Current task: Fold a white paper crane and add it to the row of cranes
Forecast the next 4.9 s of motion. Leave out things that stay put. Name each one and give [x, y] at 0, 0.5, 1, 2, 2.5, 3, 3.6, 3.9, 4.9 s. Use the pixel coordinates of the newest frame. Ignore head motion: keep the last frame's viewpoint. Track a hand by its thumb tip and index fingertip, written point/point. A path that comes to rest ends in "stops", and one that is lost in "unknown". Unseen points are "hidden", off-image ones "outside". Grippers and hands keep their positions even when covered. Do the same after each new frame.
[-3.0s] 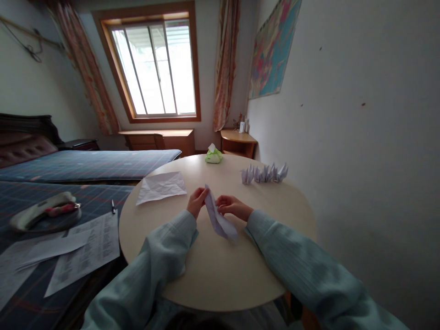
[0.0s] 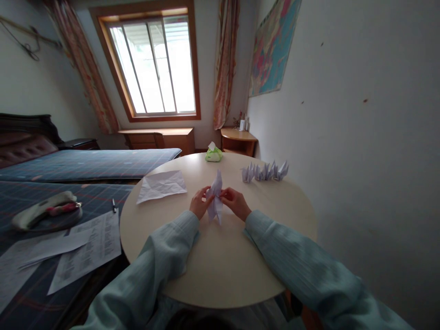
white origami paper: [216, 196] [216, 194] [217, 197] [205, 192] [212, 199] [219, 196] [222, 200] [217, 197] [218, 196]
left hand: [214, 196]/[212, 188] [208, 194]/[207, 191] [208, 195]/[208, 194] [200, 187]/[197, 187] [209, 191]/[206, 190] [204, 190]/[189, 178] [218, 202]/[222, 189] [211, 197]/[213, 185] [201, 191]/[207, 187]
right hand: [220, 198]/[221, 197] [226, 192]/[225, 190] [230, 191]/[231, 187] [214, 216]/[216, 182] [219, 198]/[223, 184] [229, 189]/[231, 182] [225, 193]/[229, 180] [222, 196]/[224, 183] [233, 188]/[227, 183]

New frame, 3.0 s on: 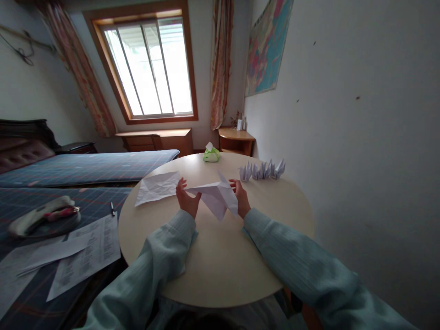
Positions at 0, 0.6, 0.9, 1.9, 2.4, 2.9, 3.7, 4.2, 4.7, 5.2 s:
white origami paper: [217, 196] [219, 199] [214, 197] [215, 195] [219, 209] [211, 196] [215, 198] [215, 204] [217, 200] [217, 190]
left hand: [201, 190]/[186, 178] [215, 202]/[219, 189] [208, 197]/[209, 185] [198, 191]/[204, 187] [203, 201]/[214, 193] unknown
right hand: [226, 189]/[228, 182] [222, 192]/[225, 180] [219, 196]/[221, 183] [230, 187]/[224, 183] [225, 186]/[223, 182] [224, 191]/[225, 176] [233, 181]/[237, 174] [231, 183]/[236, 174] [228, 192]/[230, 192] [238, 181]/[237, 184]

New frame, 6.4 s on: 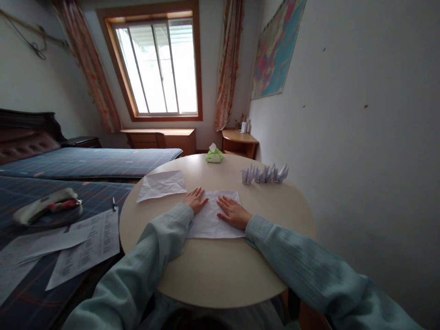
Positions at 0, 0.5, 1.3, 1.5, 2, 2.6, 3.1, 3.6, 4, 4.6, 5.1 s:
white origami paper: [214, 215] [218, 219] [161, 174] [159, 179] [162, 181] stops
white origami paper crane: [247, 177] [247, 177] [247, 177] [246, 176] [244, 174] [222, 189] [220, 193] [222, 191] [224, 182] [220, 186] [220, 191]
left hand: [209, 199]/[205, 191] [206, 201]/[201, 192] [139, 187]/[139, 185] [140, 190]/[138, 188] [176, 185]/[174, 176] [213, 192]/[218, 192] [216, 194]/[214, 192] [222, 200]/[221, 194] [216, 195]/[212, 185] [221, 197]/[219, 190] [221, 194]/[223, 191]
right hand: [217, 215]/[216, 201] [228, 205]/[228, 193] [247, 183]/[247, 175] [244, 182]/[244, 173] [242, 183]/[243, 174] [226, 191]/[226, 184] [224, 194]/[226, 192] [224, 193]/[223, 185] [225, 191]/[228, 176] [227, 191]/[225, 179] [227, 190]/[233, 173]

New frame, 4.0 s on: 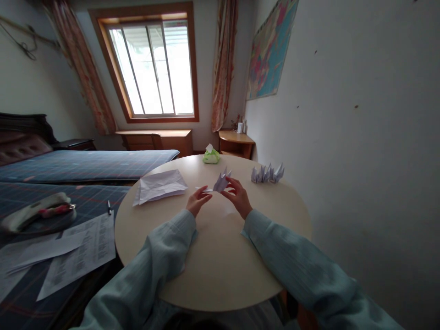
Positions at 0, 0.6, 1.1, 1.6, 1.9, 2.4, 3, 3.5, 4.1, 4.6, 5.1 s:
white origami paper crane: [220, 183] [216, 188] [216, 193] [211, 195] [215, 198] [217, 194] [206, 226] [209, 219] [218, 203] stops
left hand: [213, 196]/[209, 187] [218, 198]/[216, 191] [217, 195]/[220, 192] [209, 189]/[216, 192] [214, 193]/[218, 196] [216, 196]/[215, 197] [213, 189]/[210, 190] [204, 183]/[203, 192] [213, 194]/[207, 186] [214, 196]/[210, 192] [214, 196]/[209, 197]
right hand: [222, 192]/[224, 177] [223, 192]/[222, 180] [223, 192]/[229, 174] [220, 199]/[213, 203] [216, 198]/[216, 200] [219, 195]/[217, 197] [209, 219]/[216, 222] [211, 214]/[215, 218] [219, 194]/[214, 195] [218, 196]/[217, 186] [213, 199]/[214, 197]

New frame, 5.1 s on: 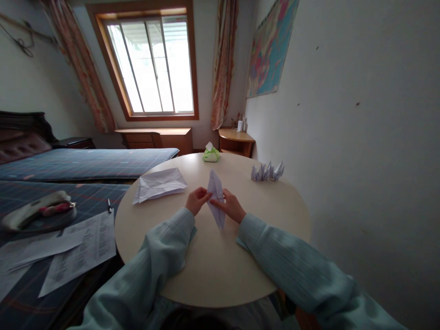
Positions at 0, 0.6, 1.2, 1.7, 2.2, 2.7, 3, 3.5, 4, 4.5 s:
white origami paper crane: [217, 198] [211, 196] [214, 196] [213, 196] [211, 196] [207, 193] [205, 190] [208, 196] [205, 196] [213, 194]
left hand: [214, 195]/[208, 195] [206, 188]/[203, 190] [214, 197]/[208, 191] [212, 200]/[209, 186] [205, 193]/[209, 187] [200, 188]/[201, 189] [199, 189]/[199, 188] [199, 189]/[197, 188] [199, 189]/[198, 185] [202, 192]/[200, 186]
right hand: [212, 198]/[213, 195] [220, 191]/[218, 193] [218, 192]/[220, 194] [217, 193]/[220, 196] [215, 196]/[219, 197] [225, 187]/[227, 184] [219, 190]/[219, 194] [221, 193]/[221, 196] [214, 201]/[210, 199] [226, 191]/[226, 190]

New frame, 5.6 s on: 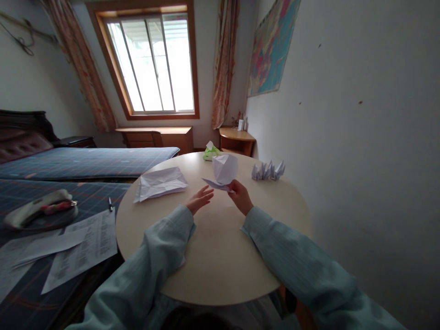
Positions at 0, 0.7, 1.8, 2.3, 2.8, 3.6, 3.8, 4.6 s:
white origami paper crane: [223, 173] [216, 182] [214, 177] [217, 185] [218, 184] [216, 188] [215, 191] [215, 194]
left hand: [213, 193]/[212, 186] [211, 191]/[209, 185] [201, 186]/[199, 182] [205, 189]/[203, 186] [204, 187]/[202, 184] [208, 191]/[204, 184] [211, 191]/[205, 184] [207, 188]/[201, 187]
right hand: [228, 191]/[231, 191] [215, 202]/[213, 195] [225, 186]/[224, 185] [226, 185]/[229, 187] [232, 180]/[234, 182] [230, 181]/[228, 181] [226, 184]/[224, 183] [226, 187]/[232, 177]

